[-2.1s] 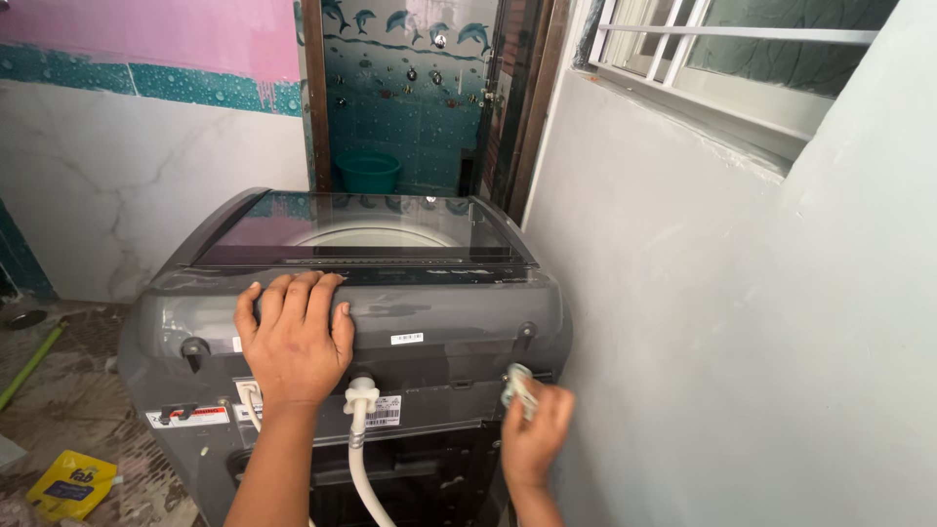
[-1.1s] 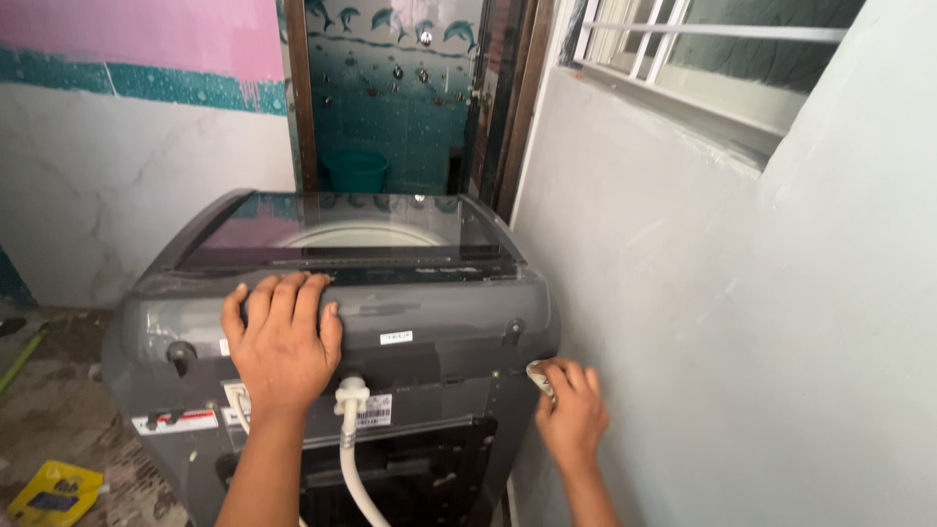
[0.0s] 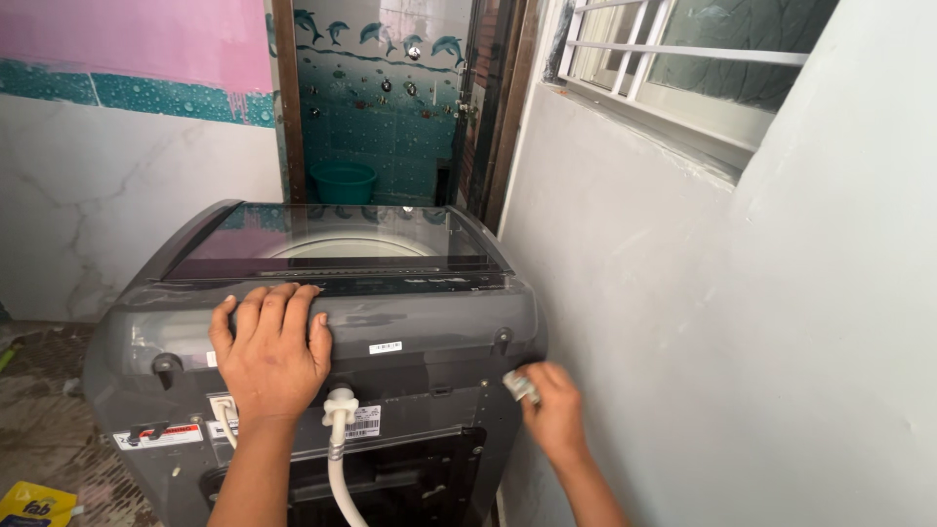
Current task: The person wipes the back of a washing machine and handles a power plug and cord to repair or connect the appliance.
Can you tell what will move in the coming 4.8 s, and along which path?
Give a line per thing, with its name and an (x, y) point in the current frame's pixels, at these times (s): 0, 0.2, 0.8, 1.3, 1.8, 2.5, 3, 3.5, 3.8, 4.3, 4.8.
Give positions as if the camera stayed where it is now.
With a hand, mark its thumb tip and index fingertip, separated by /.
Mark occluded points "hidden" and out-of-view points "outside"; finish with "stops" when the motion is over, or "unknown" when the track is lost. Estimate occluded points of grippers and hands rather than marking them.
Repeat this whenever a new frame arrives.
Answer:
green patterned cleaning cloth: (520, 385) (510, 384) (506, 389) (521, 381) (539, 400) (535, 399) (482, 420) (420, 459) (218, 516) (101, 480) (159, 444)
left hand: (318, 311)/(308, 288) (319, 310)/(310, 289) (320, 309)/(309, 287) (317, 311)/(307, 290) (316, 310)/(306, 289) (316, 309)/(307, 288) (316, 311)/(308, 288) (365, 447)/(348, 402) (233, 505)/(221, 488) (126, 480)/(93, 471) (130, 469)/(157, 429)
right hand: (525, 393)/(523, 374) (517, 390)/(512, 373) (526, 395)/(507, 382) (532, 387)/(523, 374) (548, 390)/(564, 386) (541, 384)/(549, 383) (478, 409)/(486, 402) (448, 438)/(440, 431) (270, 474)/(274, 462) (304, 252)/(329, 231) (321, 243)/(347, 244)

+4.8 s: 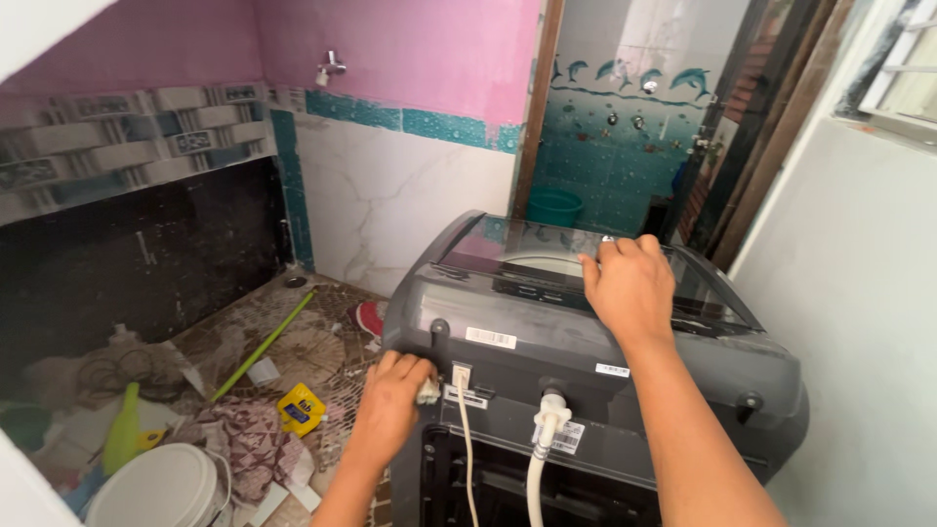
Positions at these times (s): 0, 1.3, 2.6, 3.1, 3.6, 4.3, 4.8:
green patterned cleaning cloth: (426, 389) (407, 381) hidden (367, 498) outside (361, 509) (342, 471)
white power cord with plug: (468, 457) (468, 457) (488, 469) (504, 490) (436, 488) (464, 463) (438, 382)
left hand: (405, 401)/(428, 377) (386, 387)/(403, 363) (488, 522)/(491, 506) (363, 492)/(382, 478) outside (364, 489)/(371, 473) unknown
right hand: (583, 258)/(604, 263) (594, 259)/(606, 263) (557, 357)/(566, 349) outside outside outside outside

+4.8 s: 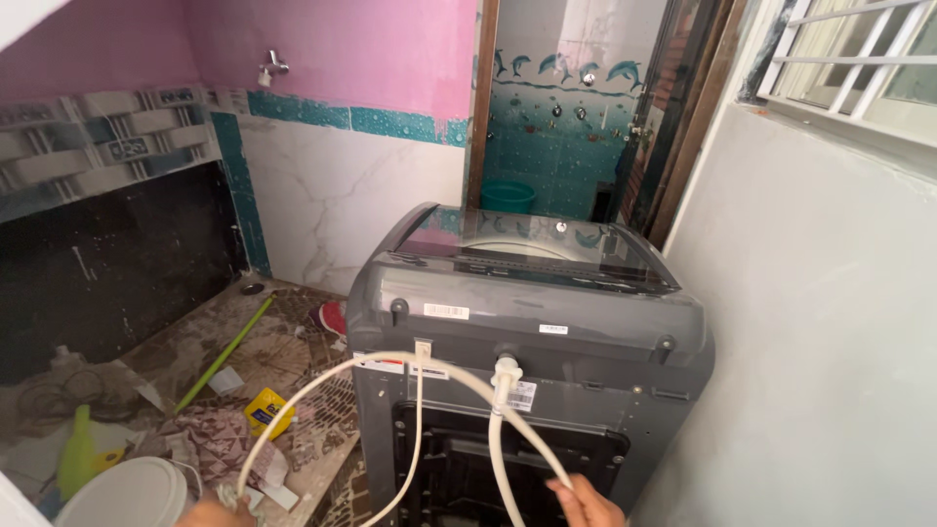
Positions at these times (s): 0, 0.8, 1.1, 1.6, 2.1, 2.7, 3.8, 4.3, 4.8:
green patterned cleaning cloth: (319, 434) (294, 400) (343, 418) (371, 424) (310, 416) (466, 355) (476, 373) (483, 346) (524, 373)
white power cord with plug: (403, 357) (368, 384) (391, 345) (395, 349) (390, 355) (419, 331) stops
right hand: (557, 485)/(553, 483) (467, 478)/(465, 483) (463, 411)/(462, 378) (461, 422)/(461, 376) (447, 441)/(452, 430) (611, 267)/(634, 247) (609, 264)/(630, 261) (610, 265)/(626, 267) (612, 266)/(627, 273)

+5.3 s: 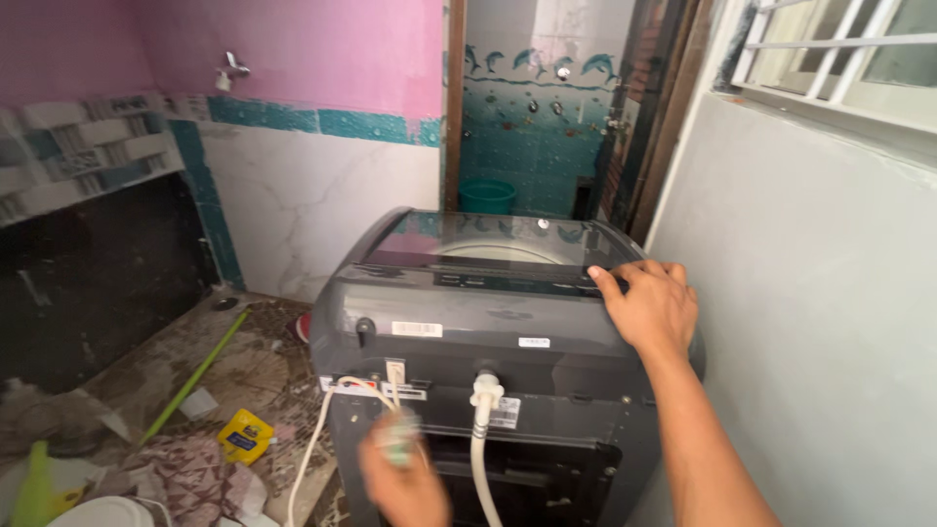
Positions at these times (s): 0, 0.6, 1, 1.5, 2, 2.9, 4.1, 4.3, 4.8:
green patterned cleaning cloth: (397, 436) (408, 442) (401, 439) (392, 423) (437, 414) (410, 455) (430, 479) (427, 479) (435, 498)
white power cord with plug: (357, 382) (357, 382) (357, 382) (357, 382) (357, 382) (357, 382) (389, 411) (393, 407) (407, 412)
left hand: (421, 431)/(399, 414) (421, 435)/(400, 422) (414, 431)/(388, 419) (363, 413)/(358, 412) (468, 405)/(424, 411) (378, 439)/(388, 421) (407, 457)/(391, 447) (397, 459)/(368, 444) (401, 477)/(391, 467)
right hand: (593, 272)/(613, 279) (595, 270)/(615, 281) (593, 272)/(614, 282) (593, 272)/(615, 281) (645, 294)/(662, 299) (450, 421)/(451, 408) (425, 496)/(412, 501) (421, 500)/(408, 504) (401, 515)/(391, 516)

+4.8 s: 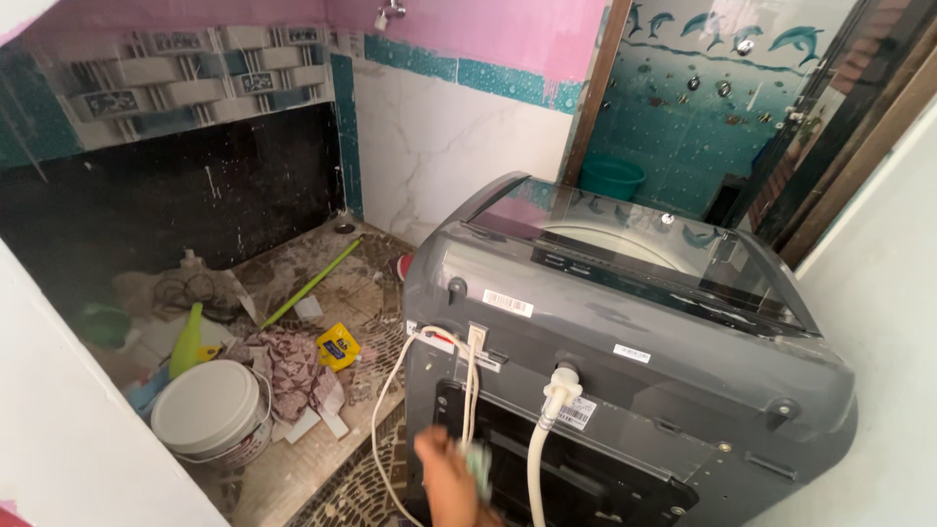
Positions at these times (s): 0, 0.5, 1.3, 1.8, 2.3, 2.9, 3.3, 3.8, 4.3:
green patterned cleaning cloth: (476, 467) (471, 400) (357, 495) (322, 462) (283, 439) (334, 427) (303, 486) (287, 470) (301, 473)
white power cord with plug: (468, 384) (455, 380) outside outside hidden outside outside outside outside
left hand: (449, 436)/(442, 424) (446, 383)/(436, 374) (326, 460)/(320, 436) (288, 427)/(284, 398) (268, 423)/(282, 386) (279, 403)/(302, 396) (295, 418)/(300, 401) (285, 404)/(285, 385) (289, 406)/(287, 383)
right hand: (441, 471)/(432, 468) (428, 478)/(422, 473) (367, 523)/(356, 458) (389, 464)/(394, 460) (369, 503)/(381, 490) (360, 458)/(368, 451) (427, 407)/(434, 405) (435, 419)/(440, 415) (443, 423)/(448, 418)

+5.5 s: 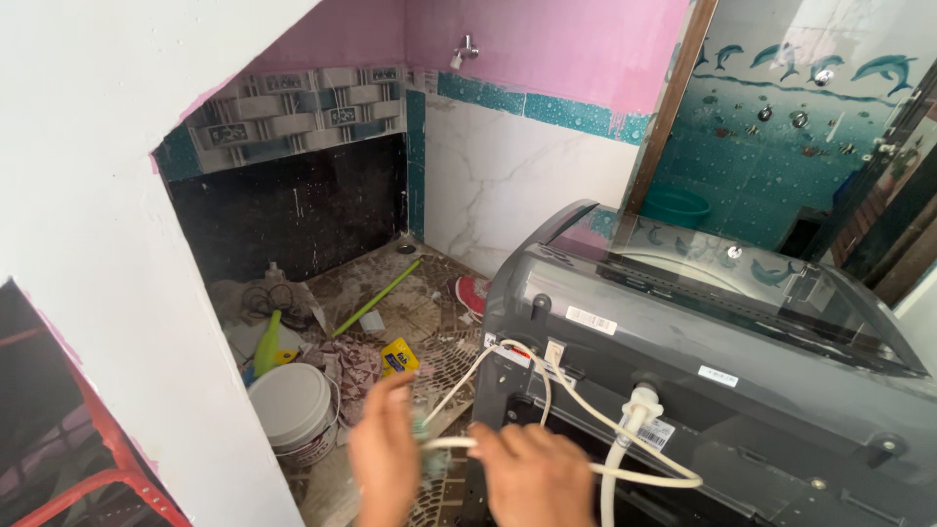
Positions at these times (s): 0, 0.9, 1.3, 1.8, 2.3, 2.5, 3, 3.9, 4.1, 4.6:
green patterned cleaning cloth: (429, 451) (458, 433) (448, 476) (532, 458) (568, 426) (581, 414) (573, 482) (467, 433) (485, 436) (522, 456)
white power cord with plug: (457, 442) (472, 437) (495, 414) (538, 476) (576, 440) (588, 444) (589, 461) (557, 410) (544, 433) (554, 414)
left hand: (402, 392)/(410, 376) (433, 412)/(439, 389) (418, 418)/(432, 400) (528, 425)/(531, 378) (561, 386)/(571, 363) (578, 380)/(591, 359) (587, 406)/(596, 388) (475, 356)/(523, 370) (506, 369)/(516, 368) (502, 427)/(503, 424)
right hand: (482, 446)/(481, 424) (483, 442)/(495, 426) (543, 431)/(554, 422) (528, 486)/(539, 461) (596, 462)/(609, 450) (590, 457)/(598, 448) (605, 450)/(606, 454) (658, 418)/(653, 420) (589, 428)/(593, 423) (609, 417)/(606, 419)

